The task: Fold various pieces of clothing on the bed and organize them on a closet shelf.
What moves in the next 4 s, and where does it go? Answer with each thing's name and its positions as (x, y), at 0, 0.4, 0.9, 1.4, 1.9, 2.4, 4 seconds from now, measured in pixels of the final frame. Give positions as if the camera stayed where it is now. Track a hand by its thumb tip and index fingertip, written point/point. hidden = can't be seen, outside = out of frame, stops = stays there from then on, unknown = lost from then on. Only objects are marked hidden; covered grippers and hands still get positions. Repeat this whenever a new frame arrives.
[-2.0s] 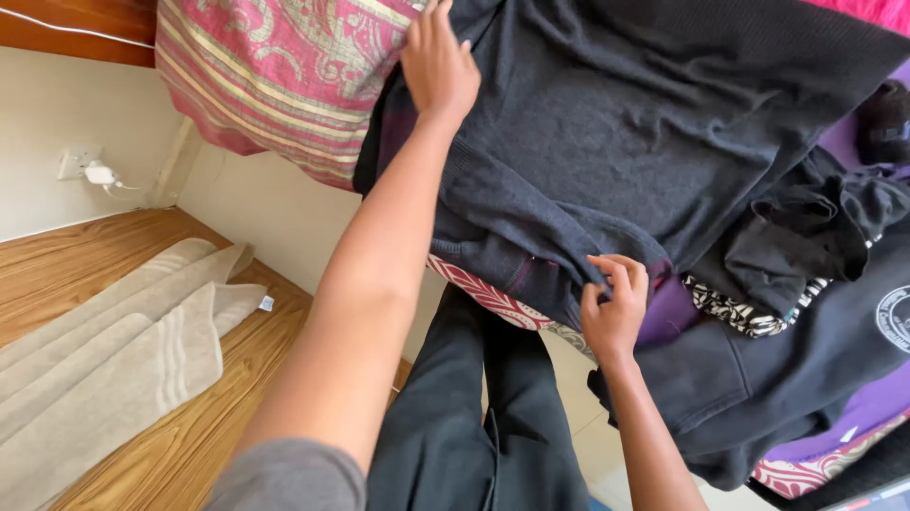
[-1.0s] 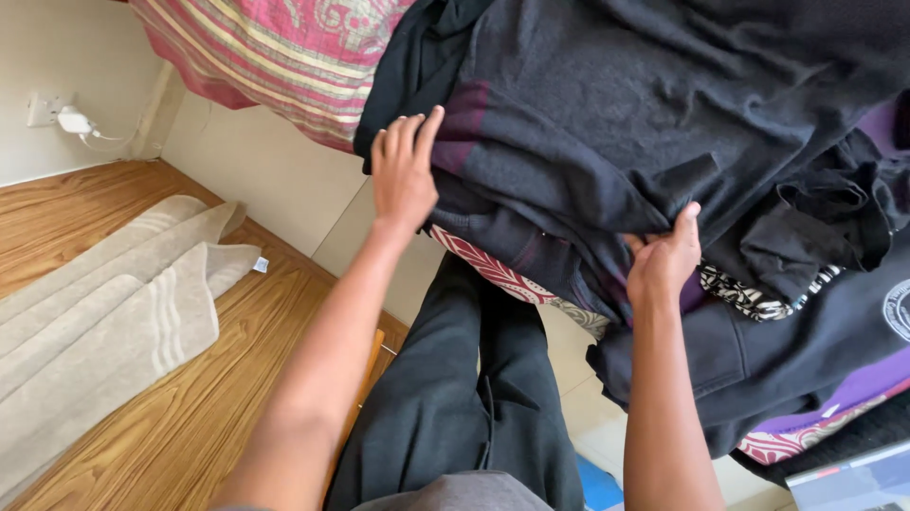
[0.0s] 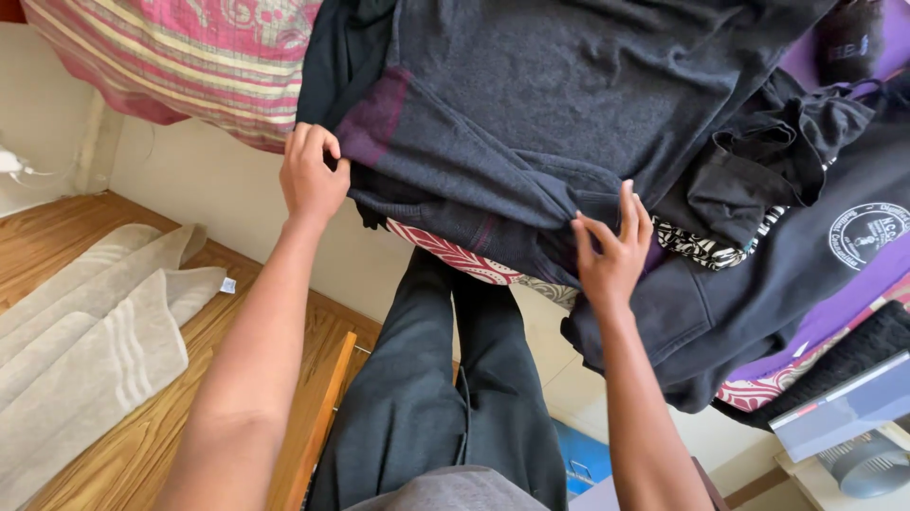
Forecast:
charcoal sweater with purple patches: (555, 106) (549, 102) (551, 107) (550, 105) (565, 115) (540, 121) (492, 116)
left hand: (338, 154)/(328, 151) (342, 153)/(336, 142) (332, 169)/(340, 143) (551, 239)/(546, 198) (505, 250)/(508, 242) (625, 263)/(598, 238) (457, 257)/(454, 246)
right hand: (577, 235)/(591, 214) (578, 231)/(580, 206) (614, 211)/(612, 221) (665, 213)/(663, 201) (646, 230)/(646, 221) outside unknown

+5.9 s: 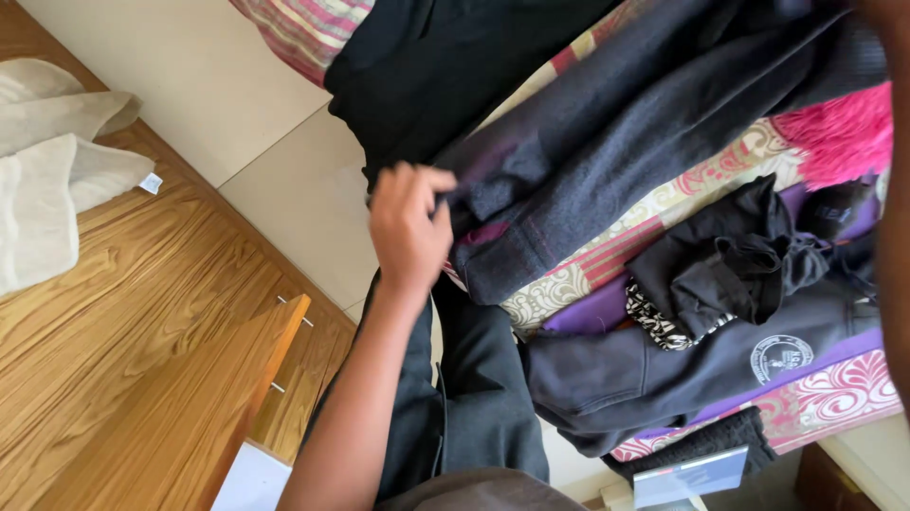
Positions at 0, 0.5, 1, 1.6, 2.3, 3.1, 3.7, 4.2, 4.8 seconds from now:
charcoal sweater with purple patches: (626, 142) (630, 159) (650, 167) (626, 185) (661, 188) (629, 184) (613, 181) (613, 187) (633, 187)
left hand: (444, 203)/(447, 189) (515, 282)/(523, 255) (550, 254)/(552, 237) (686, 113)/(675, 61) (677, 116)/(674, 103) (678, 113)/(643, 100) (685, 72)/(646, 70) (688, 93)/(661, 72) (684, 78)/(657, 72)

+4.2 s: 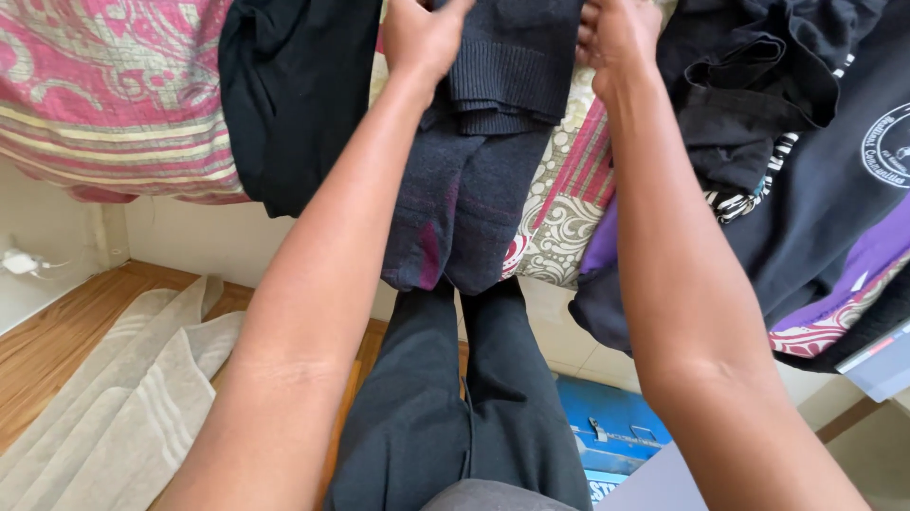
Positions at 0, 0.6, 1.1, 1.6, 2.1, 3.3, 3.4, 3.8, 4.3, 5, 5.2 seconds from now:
charcoal sweater with purple patches: (491, 121) (482, 118) (483, 117) (465, 130) (446, 214) (444, 200) (446, 196) (444, 203) (513, 279) (560, 405) (507, 475)
left hand: outside outside/(415, 0) (438, 18)/(429, 20) (466, 12)/(459, 3) (355, 275)/(372, 263) (412, 256)/(343, 173) (419, 246)/(349, 162) (412, 245)/(406, 188) (540, 469)/(546, 456) outside outside
right hand: outside/(591, 8) (586, 34)/(570, 51) (529, 73)/(536, 72) (519, 38)/outside (473, 297)/(468, 272) (471, 226)/(540, 221) (429, 217)/(508, 200) (424, 237)/(492, 190) (588, 321)/(541, 295) outside outside

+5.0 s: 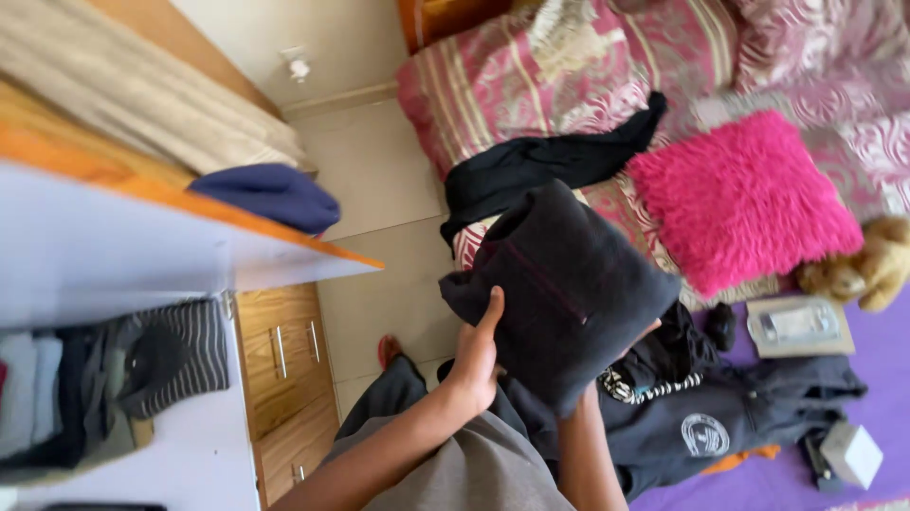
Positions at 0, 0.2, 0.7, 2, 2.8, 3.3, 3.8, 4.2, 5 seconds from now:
charcoal sweater with purple patches: (562, 291) (495, 311) (364, 374) (139, 369) (151, 366) (153, 355) (153, 355) (153, 355) hidden
left hand: (495, 292)/(504, 287) (405, 308)/(373, 295) (216, 407)/(230, 406) (53, 427)/(45, 454) (56, 411)/(91, 437) (173, 397)/(175, 408) (271, 402)/(274, 395) (369, 357)/(369, 351) (505, 196)/(500, 180)
right hand: (623, 333)/(567, 291) (615, 343)/(548, 297) (312, 412)/(332, 355) (61, 395)/(35, 379) (56, 394)/(42, 377) (195, 397)/(195, 380) (391, 364)/(396, 359) (509, 382)/(503, 375) (553, 336)/(547, 333)

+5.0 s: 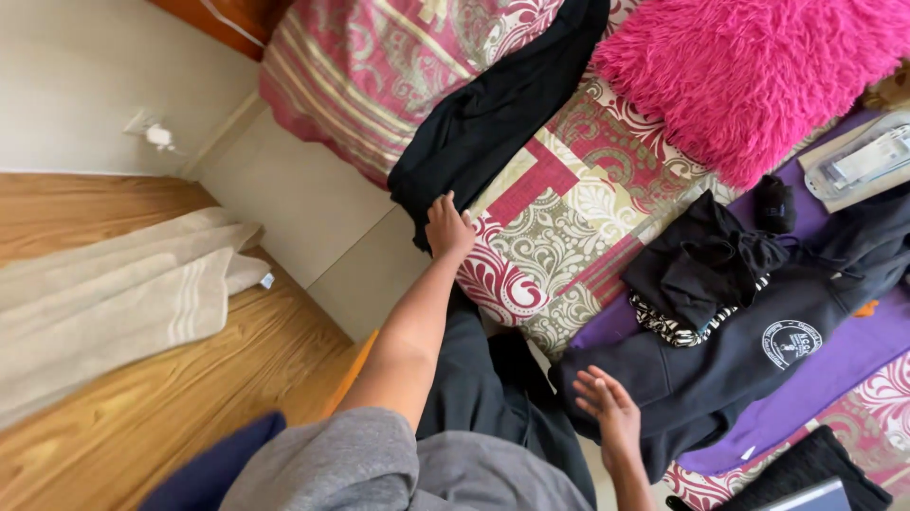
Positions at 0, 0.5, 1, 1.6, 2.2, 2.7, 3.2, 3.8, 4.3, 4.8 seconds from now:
black turtleneck sweater: (491, 121) (496, 110) (546, 211) (576, 305) (640, 364) (702, 386) (713, 356) (664, 301) (752, 226) (855, 123)
left hand: (468, 212)/(452, 194) (459, 159)/(450, 152) (552, 267)/(553, 261) (624, 303)/(626, 305) (701, 397)/(729, 360) (762, 434)/(767, 417) (869, 372)/(878, 356) (671, 241)/(664, 225) (698, 92)/(729, 32) unknown
right hand: (599, 382)/(591, 370) (530, 238)/(520, 235) (559, 170)/(563, 147) (586, 339)/(616, 320) (668, 427)/(677, 404) (748, 475)/(811, 457) (786, 431)/(761, 424) (760, 445)/(762, 414) outside outside

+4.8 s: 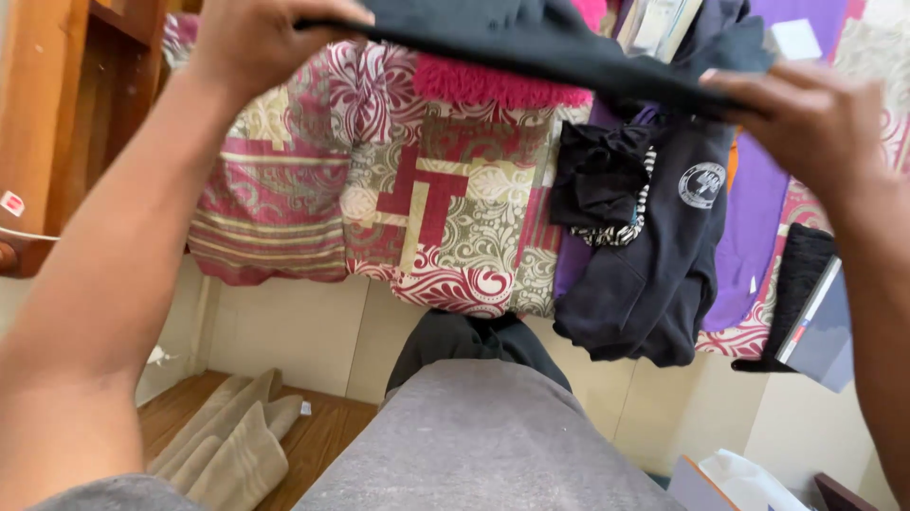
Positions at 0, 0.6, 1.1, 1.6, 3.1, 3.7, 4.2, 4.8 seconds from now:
black turtleneck sweater: (526, 43) (470, 196) (483, 175) (495, 180) (480, 186) (468, 193) (475, 173) (474, 167)
right hand: (722, 106)/(713, 77) (552, 258)/(534, 248) (661, 169)/(672, 168) unknown

